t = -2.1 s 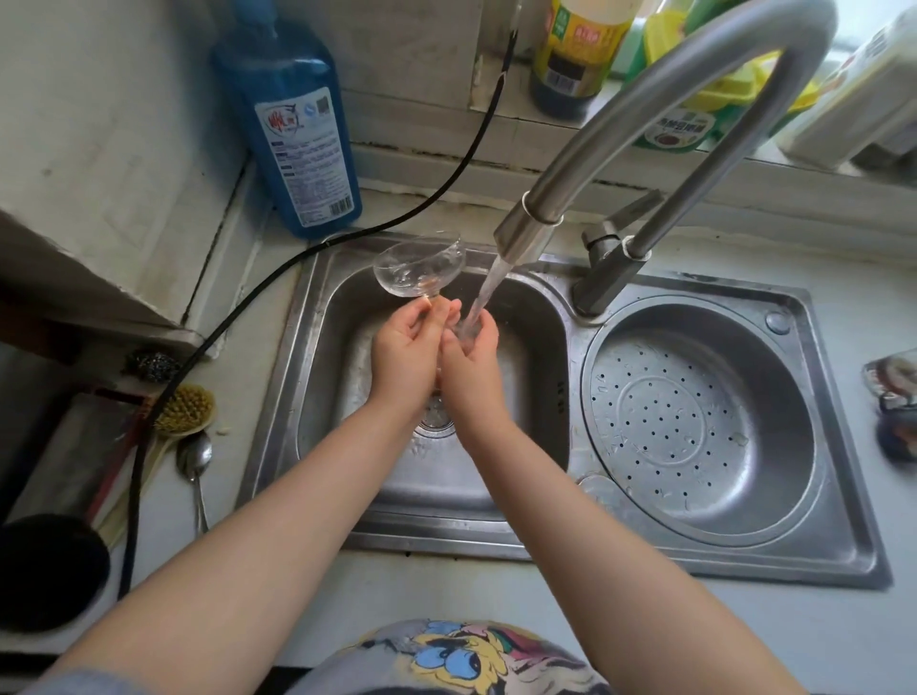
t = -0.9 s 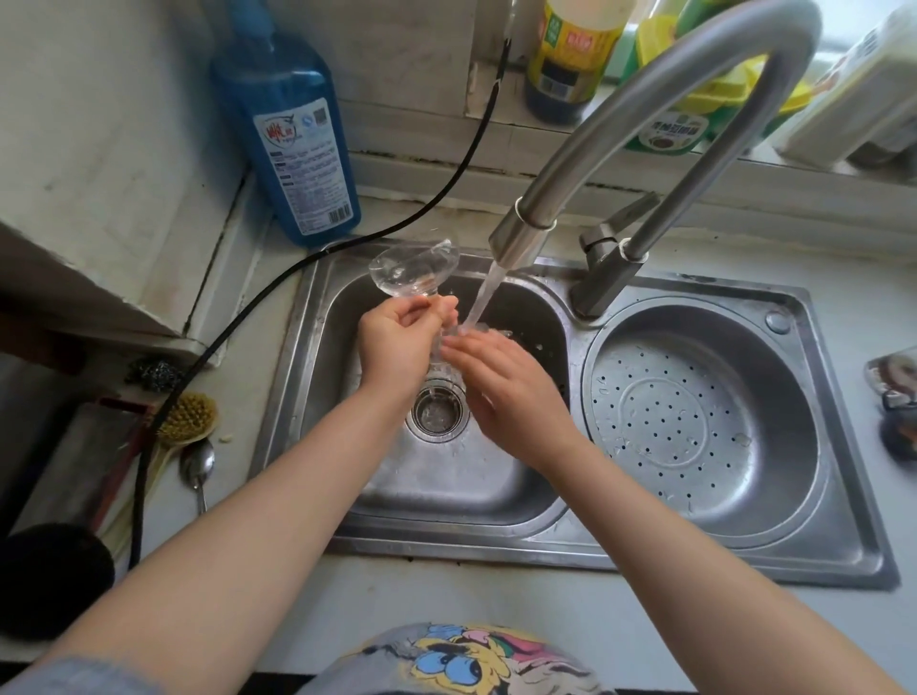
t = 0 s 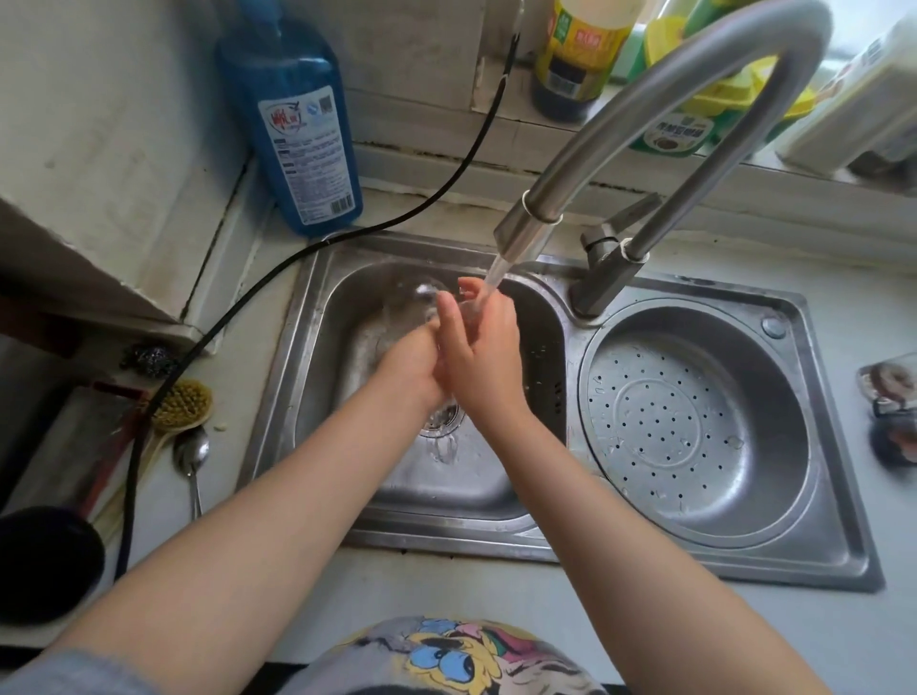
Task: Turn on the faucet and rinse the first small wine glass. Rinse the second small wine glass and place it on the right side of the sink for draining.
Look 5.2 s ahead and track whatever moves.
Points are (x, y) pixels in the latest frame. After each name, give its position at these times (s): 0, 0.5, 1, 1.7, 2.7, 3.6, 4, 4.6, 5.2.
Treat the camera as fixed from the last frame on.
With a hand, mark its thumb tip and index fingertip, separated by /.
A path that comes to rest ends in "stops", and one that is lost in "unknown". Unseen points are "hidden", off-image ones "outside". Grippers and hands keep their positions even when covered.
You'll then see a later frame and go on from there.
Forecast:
clear stemmed coupe glass: (420, 312) (454, 342) (453, 339) (447, 327) (549, 379) (636, 377) stops
small clear tumbler glass: hidden hidden hidden (400, 354) (400, 354) (400, 354) (400, 354) (404, 356) (436, 362)
left hand: (467, 306)/(484, 307) (479, 322)/(486, 334) (466, 328)/(484, 325) (482, 344)/(495, 356) (490, 349)/(522, 364) (591, 452)/(575, 380) (567, 450)/(551, 394) (356, 437)/(349, 430) (404, 435)/(382, 386)
right hand: (439, 295)/(450, 290) (491, 292)/(468, 314) (473, 302)/(462, 320) (459, 349)/(475, 353) (553, 396)/(582, 337) (630, 380)/(653, 342) (565, 371)/(572, 341) (423, 388)/(397, 373) (447, 389)/(431, 387)

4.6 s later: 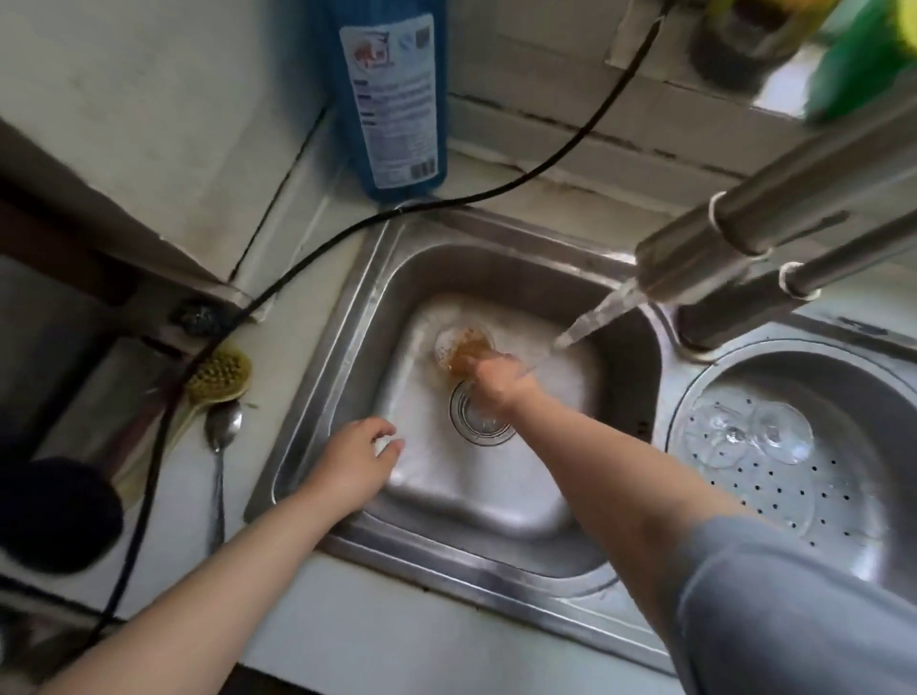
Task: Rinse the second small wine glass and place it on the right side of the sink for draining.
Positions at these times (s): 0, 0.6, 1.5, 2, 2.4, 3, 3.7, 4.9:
small clear tumbler glass: (464, 351) (500, 371) (519, 381) (523, 374) (530, 376) (550, 378) (526, 395) (520, 380)
left hand: (396, 438)/(390, 427) (449, 450)/(434, 387) (554, 451)/(523, 331) (533, 439)/(514, 322) (536, 429)/(520, 318) (538, 431)/(540, 328) (533, 457)/(520, 350) (516, 433)/(489, 325)
right hand: (479, 392)/(453, 368) (508, 407)/(488, 398) (599, 448)/(552, 411) (574, 441)/(518, 412) (497, 467)/(476, 376) (512, 478)/(484, 397) (564, 457)/(507, 435) (488, 484)/(474, 407)

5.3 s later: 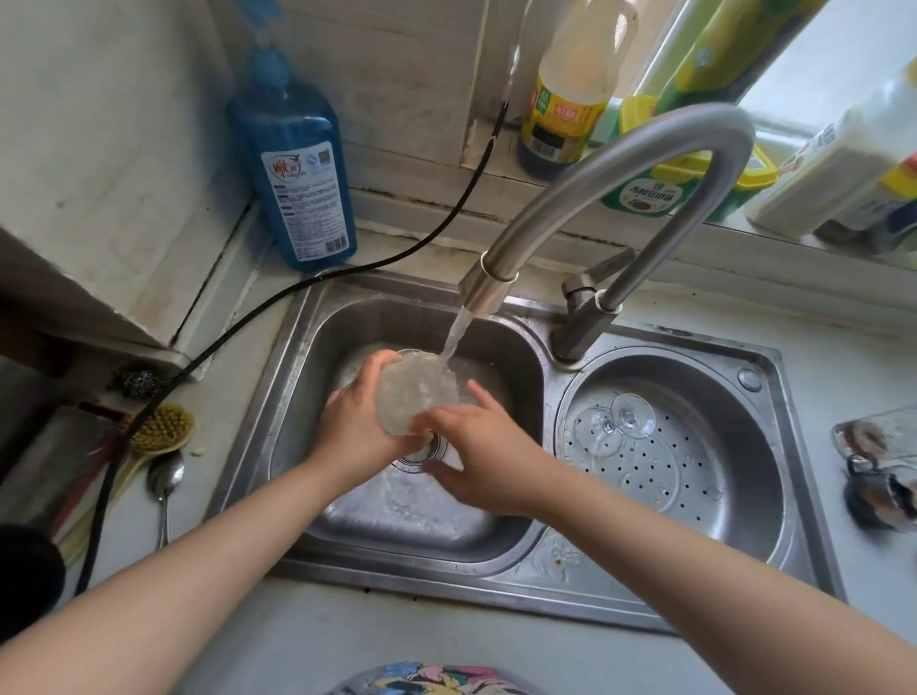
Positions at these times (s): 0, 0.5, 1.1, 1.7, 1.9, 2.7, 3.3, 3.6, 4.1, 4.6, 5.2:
small clear tumbler glass: (417, 396) (424, 400) (425, 386) (446, 377) (443, 376) (433, 386) (440, 384) (434, 387) (432, 399) (438, 419) (444, 415)
left hand: (432, 437)/(400, 356) (446, 453)/(418, 352) (431, 427)/(401, 347) (446, 410)/(434, 328) (454, 418)/(435, 331) (445, 428)/(433, 342) (440, 418)/(411, 338) (457, 431)/(426, 341) (459, 446)/(429, 354) (431, 360)/(433, 402) (396, 350)/(418, 386)
right hand: (429, 461)/(413, 426) (441, 423)/(430, 429) (416, 417)/(394, 405) (439, 445)/(408, 402) (492, 431)/(460, 405) (460, 425)/(438, 418) (431, 429)/(413, 429) (492, 435)/(466, 428) (456, 431)/(449, 432) (461, 388)/(445, 379) (417, 358)/(417, 374)

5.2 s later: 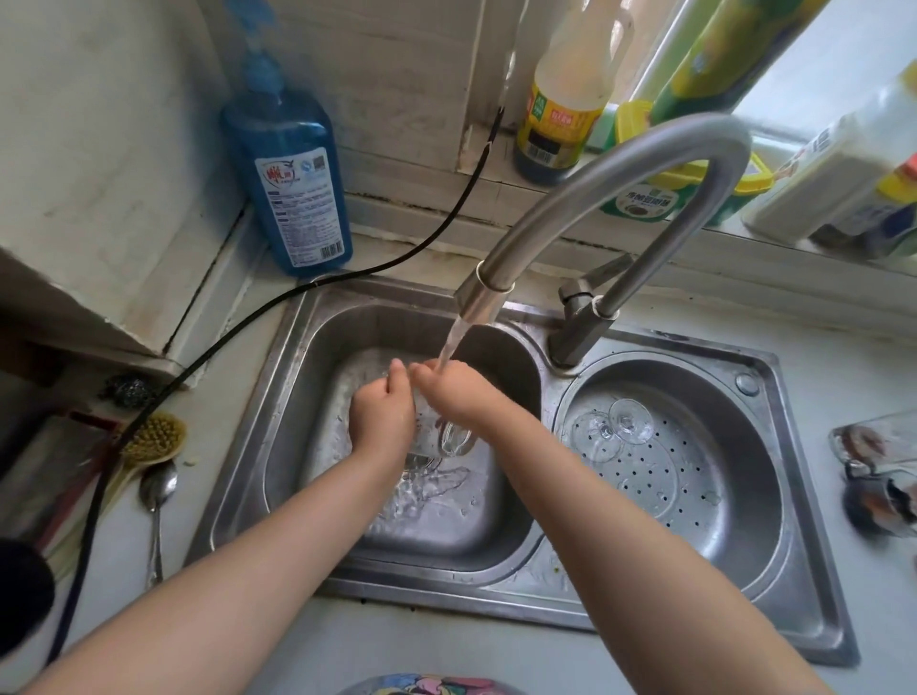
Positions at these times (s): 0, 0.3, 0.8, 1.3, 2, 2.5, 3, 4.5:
small clear tumbler glass: (441, 423) (424, 409) (440, 410) (442, 392) (456, 392) (453, 405) (422, 401) (419, 407)
left hand: (392, 358)/(414, 394) (394, 338)/(411, 374) (439, 368)/(450, 382) (434, 351)/(466, 402) (439, 367)/(442, 358) (427, 369)/(443, 370) (430, 417)/(436, 372) (420, 459)/(424, 362)
right hand: (414, 365)/(413, 381) (411, 356)/(413, 369) (446, 359)/(438, 390) (443, 354)/(477, 384) (475, 341)/(477, 372) (484, 371)/(474, 394) (422, 376)/(424, 395) (460, 446)/(445, 446)

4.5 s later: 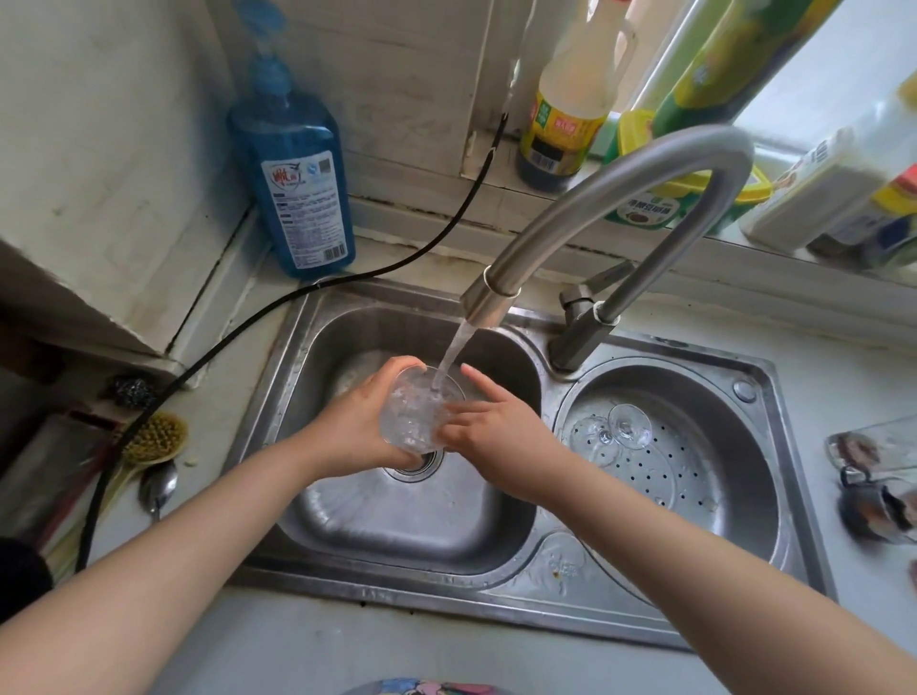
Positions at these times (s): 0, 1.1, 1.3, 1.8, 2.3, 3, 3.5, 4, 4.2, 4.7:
small clear tumbler glass: (421, 410) (417, 415) (426, 433) (427, 409) (435, 394) (446, 404) (440, 408) (415, 380) (418, 376) (415, 390)
left hand: (422, 461)/(427, 365) (446, 471)/(428, 388) (429, 379)/(419, 416) (394, 350)/(418, 385) (420, 338)/(433, 377) (425, 333)/(427, 375) (418, 396)/(457, 397) (410, 404)/(459, 390) unknown
right hand: (461, 449)/(446, 448) (434, 452)/(423, 446) (449, 426)/(438, 405) (423, 374)/(428, 371) (442, 355)/(438, 377) (468, 346)/(419, 381) (436, 375)/(450, 358) (440, 355)/(426, 377) (393, 401)/(427, 369) (403, 417)/(430, 356)

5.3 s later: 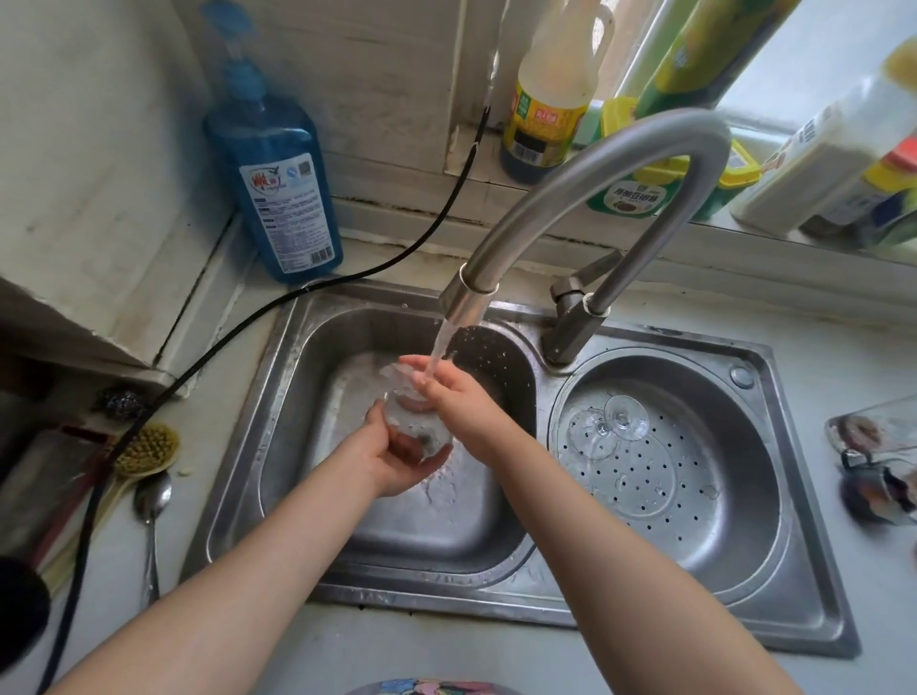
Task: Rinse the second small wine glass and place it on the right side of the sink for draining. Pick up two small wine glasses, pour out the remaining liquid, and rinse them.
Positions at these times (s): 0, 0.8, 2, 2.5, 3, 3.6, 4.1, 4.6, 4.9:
small clear tumbler glass: (413, 416) (439, 402) (419, 385) (423, 402) (425, 404) (626, 479) (613, 499) (626, 500) (626, 500)
left hand: (392, 396)/(429, 424) (437, 347)/(417, 403) (394, 365)/(414, 353) (398, 388)/(423, 381) (444, 423)/(457, 403) (553, 450)/(550, 434) (582, 533)/(555, 434) (577, 537)/(554, 442) (756, 574)/(737, 507)
right hand: (409, 375)/(395, 363) (464, 358)/(417, 399) (437, 394)/(435, 377) (408, 431)/(429, 367) (411, 436)/(429, 367) (586, 492)/(633, 451) (592, 511)/(611, 477) (630, 535)/(645, 498) (816, 645)/(834, 611)

